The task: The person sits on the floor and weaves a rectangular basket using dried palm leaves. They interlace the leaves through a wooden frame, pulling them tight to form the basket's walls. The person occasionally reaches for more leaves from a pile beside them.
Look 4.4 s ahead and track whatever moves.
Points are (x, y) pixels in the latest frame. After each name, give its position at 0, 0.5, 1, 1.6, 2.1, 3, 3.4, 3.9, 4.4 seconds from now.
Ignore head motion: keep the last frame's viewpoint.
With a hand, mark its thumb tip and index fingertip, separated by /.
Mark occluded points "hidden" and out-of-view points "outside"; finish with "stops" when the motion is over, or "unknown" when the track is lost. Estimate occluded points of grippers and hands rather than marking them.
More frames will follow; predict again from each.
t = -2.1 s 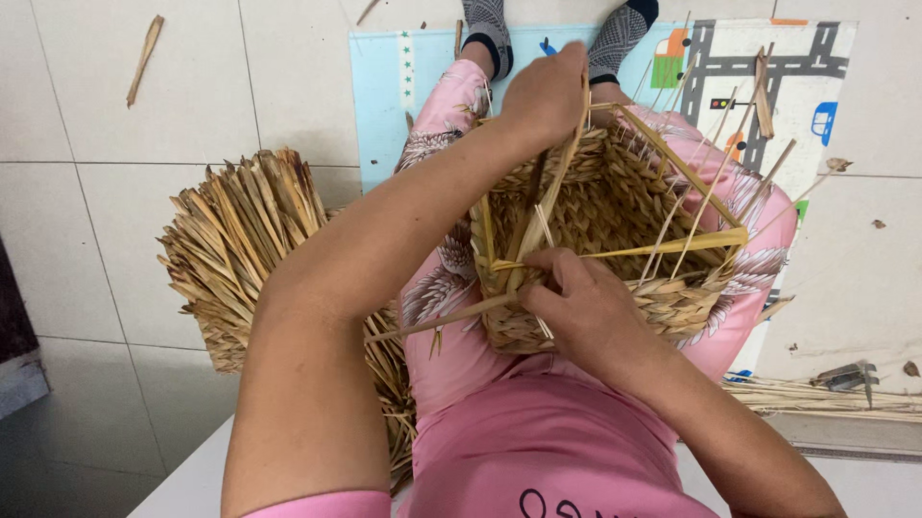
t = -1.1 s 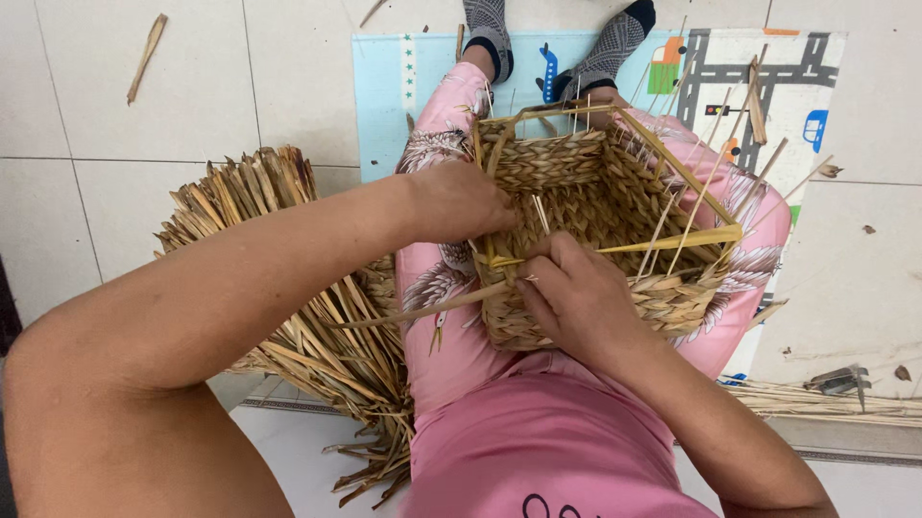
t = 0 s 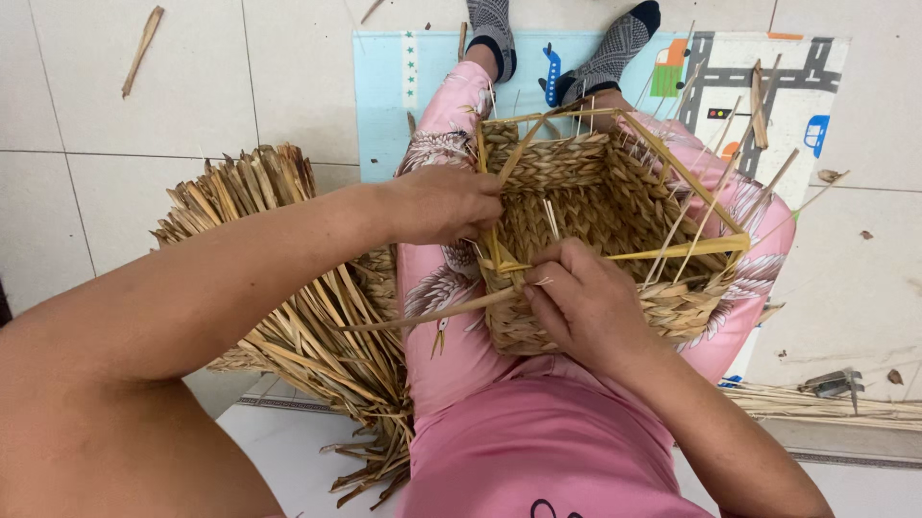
rectangular woven basket: (608, 233) (603, 241) (603, 253) (599, 267) (608, 263) (613, 265) (612, 264) (619, 279) (599, 294)
long dried leaf with dark patch: (519, 151) (503, 199) (460, 260) (346, 302) (348, 279) (483, 287) (482, 281) (506, 357) (649, 486)
short dried leaf strand: (439, 314) (435, 317) (496, 293) (469, 310) (437, 347) (506, 263) (485, 257) (476, 231) (621, 285)
left hand: (475, 238)/(478, 224) (463, 249)/(471, 223) (451, 330)/(467, 311) (448, 292)/(443, 272) (461, 263)/(447, 271) (482, 270)/(475, 261) (477, 262)/(470, 252) (503, 300)/(500, 294) (408, 178)/(413, 157)
right hand: (527, 292)/(534, 283) (530, 292)/(537, 285) (532, 290)/(540, 283) (534, 291)/(540, 273) (532, 271)/(560, 264) (542, 260)/(537, 241) (496, 262)/(513, 248) (561, 294)/(587, 287) (752, 367)/(766, 354)

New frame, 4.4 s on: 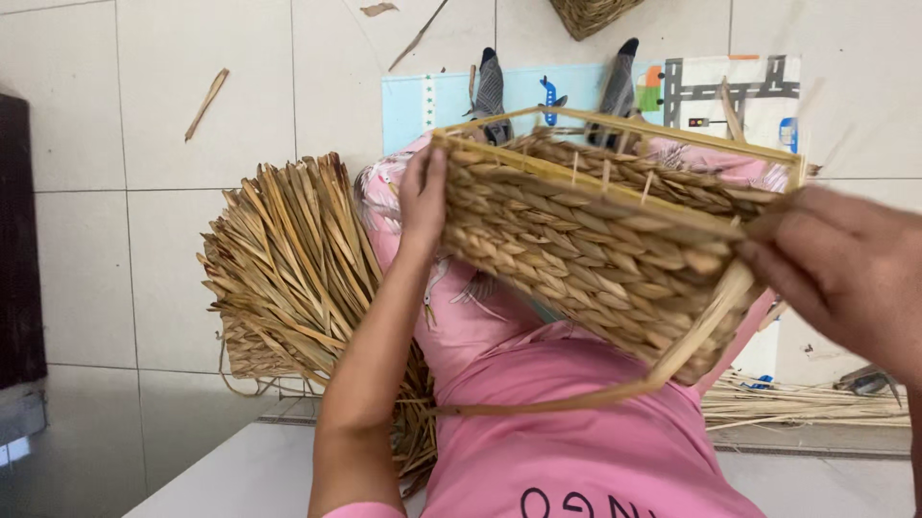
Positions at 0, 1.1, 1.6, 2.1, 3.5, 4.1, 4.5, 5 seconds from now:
rectangular woven basket: (605, 230) (586, 198) (575, 195) (572, 192) (585, 194) (572, 196) (578, 197) (570, 198)
long dried leaf with dark patch: (660, 377) (649, 314) (651, 314) (647, 310) (578, 254) (518, 261) (506, 254) (464, 286)
short dried leaf strand: (619, 194) (647, 198) (701, 166) (681, 183) hidden hidden hidden hidden
left hand: (439, 155)/(442, 146) (557, 216)/(553, 188) (715, 221)/(715, 198) (673, 212)/(682, 198) (673, 228)/(694, 200) (630, 221)/(628, 212) (634, 180)/(630, 183) (649, 196)/(656, 172)
right hand: (737, 245)/(747, 234) (731, 198)/(736, 189) (725, 200)/(721, 189) (705, 190)/(705, 185) (696, 201)/(688, 190) (676, 187)/(685, 184) (685, 175)/(685, 172) (671, 194)/(674, 184)

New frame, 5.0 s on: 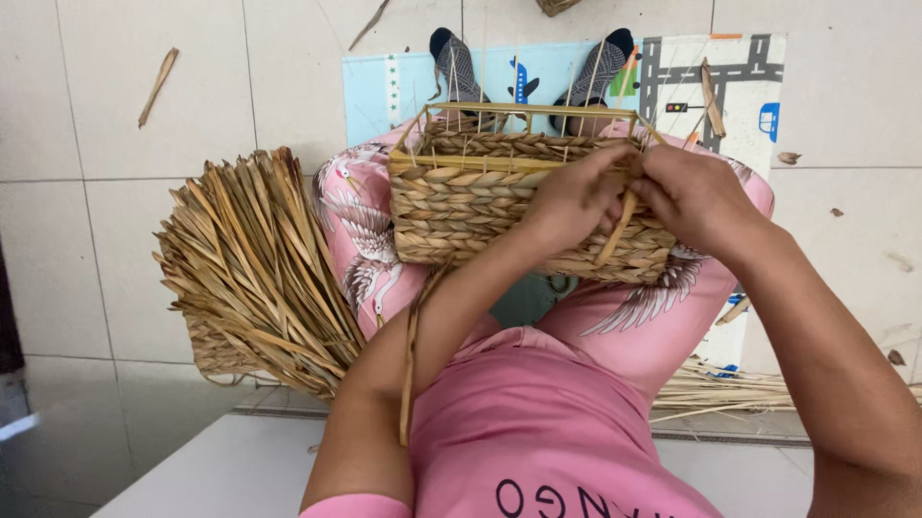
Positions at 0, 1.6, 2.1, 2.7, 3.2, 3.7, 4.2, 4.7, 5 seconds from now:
rectangular woven basket: (530, 193) hidden (594, 174) stops
long dried leaf with dark patch: (429, 285) hidden (562, 287) stops
thin pale dried leaf: hidden hidden (287, 192) (391, 241) (346, 263) (353, 334) (354, 335) (317, 334) (315, 315)
long golden dried leaf: hidden hidden hidden hidden hidden hidden (241, 249) (15, 325) (251, 298)
left hand: (615, 186)/(623, 159) (283, 253)/(283, 247) (338, 239)/(344, 234) (351, 263)/(350, 255) (233, 280)/(240, 280) (256, 277)/(259, 279) (274, 274)/(267, 280) (7, 331)/(16, 313) (283, 280)/(288, 269)

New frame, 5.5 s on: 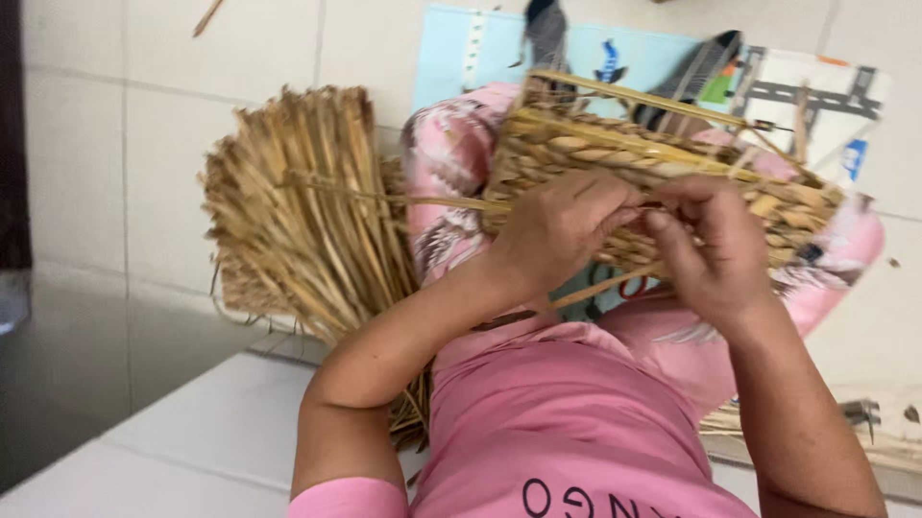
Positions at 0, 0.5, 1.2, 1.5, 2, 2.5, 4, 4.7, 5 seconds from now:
rectangular woven basket: (663, 180) (603, 195) (599, 194) (595, 194) (602, 191) (605, 192) (606, 193) (617, 189) (624, 195)
long dried leaf with dark patch: (598, 288) (618, 274) (686, 224) (507, 194) (567, 89) (612, 272) (660, 177) (590, 167) (555, 295)
thin pale dried leaf: (345, 237) (342, 203) stops
long golden dried leaf: (461, 203) (520, 163) (548, 179) (442, 198) (496, 200) (435, 247) hidden hidden (566, 124)
left hand: (630, 220)/(630, 193) (692, 182)/(691, 179) (700, 230)/(697, 199) (654, 167)/(658, 156) (674, 210)/(684, 184) (706, 188)/(703, 171) (636, 168)/(642, 158) (678, 176)/(678, 159) (672, 196)/(665, 188)
right hand: (671, 218)/(680, 204) (743, 194)/(752, 184) (736, 176)/(740, 172) (736, 175)/(742, 171) (707, 183)/(721, 177) (717, 199)/(725, 184) (709, 166)/(719, 158) (686, 200)/(694, 188) (674, 183)/(679, 172)

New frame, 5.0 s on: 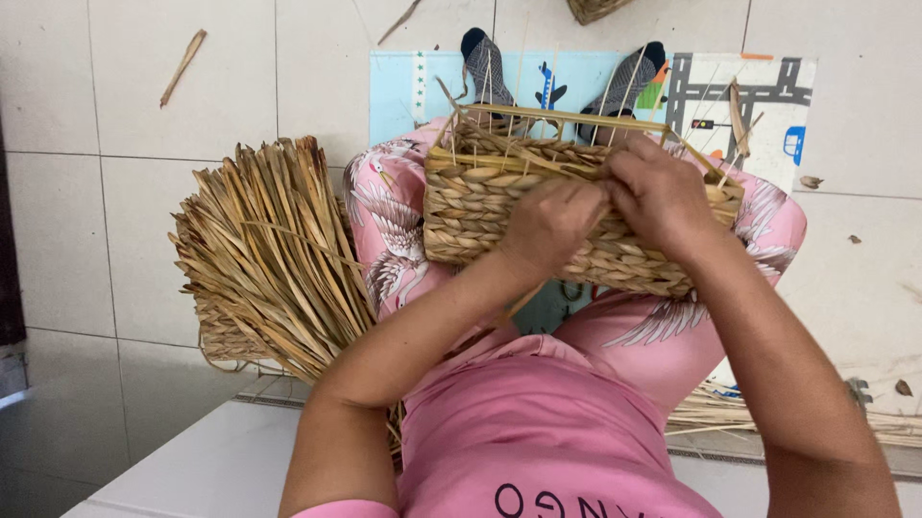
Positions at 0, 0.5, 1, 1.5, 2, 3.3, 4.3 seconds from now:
rectangular woven basket: (579, 197) (573, 195) (580, 196) (577, 198) (575, 196) (579, 191) (573, 179)
long dried leaf with dark patch: (521, 302) (506, 304) (540, 273) (535, 278) (533, 275) (562, 181) (573, 200)
long golden dried leaf: (497, 141) (514, 152) (535, 216) (433, 191) (420, 229) (385, 230) hidden
left hand: (604, 198)/(597, 191) (588, 193)/(589, 185) (489, 256)/(491, 240) (547, 212)/(550, 181) (579, 204)/(574, 188) (525, 177)/(531, 166) (569, 179)/(572, 184)
right hand: (607, 185)/(610, 173) (614, 180)/(612, 168) (606, 179)/(610, 174) (605, 179)/(611, 174) (605, 174)/(614, 169) (606, 209)/(603, 198) (597, 216)/(586, 199)

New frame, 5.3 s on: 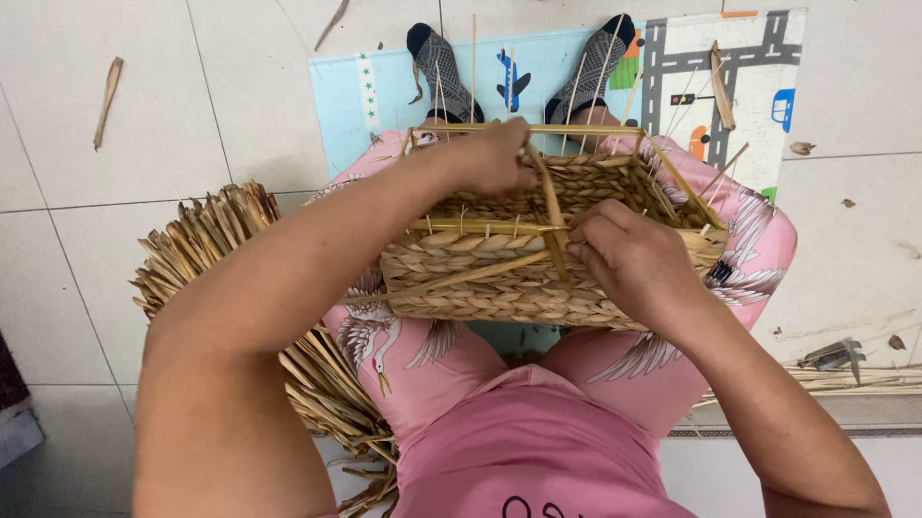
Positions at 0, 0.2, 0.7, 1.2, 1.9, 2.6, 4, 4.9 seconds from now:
rectangular woven basket: (550, 230) (549, 232) (550, 228) (552, 229) (561, 247) (568, 255) (575, 265) (572, 271)
long dried leaf with dark patch: (547, 187) (548, 169) (549, 222) (534, 230) (518, 252) (576, 297) (556, 362) (541, 361)
long golden dried leaf: (454, 279) (453, 279) (463, 274) (468, 317) (458, 351) (537, 296) (521, 404) (382, 249)
left hand: (521, 178)/(520, 144) (496, 160)/(510, 114) (533, 210)/(543, 207) (529, 208)/(525, 222) (570, 185)/(533, 151) (547, 323)/(548, 306) (532, 337)/(553, 320) (502, 269)/(493, 248)
right hand: (572, 253)/(581, 244) (571, 249)/(579, 241) (571, 237)/(585, 226) (569, 249)/(576, 232) (525, 271)/(527, 252) (564, 379)/(563, 335) (586, 245)/(594, 233) (560, 254)/(555, 240)

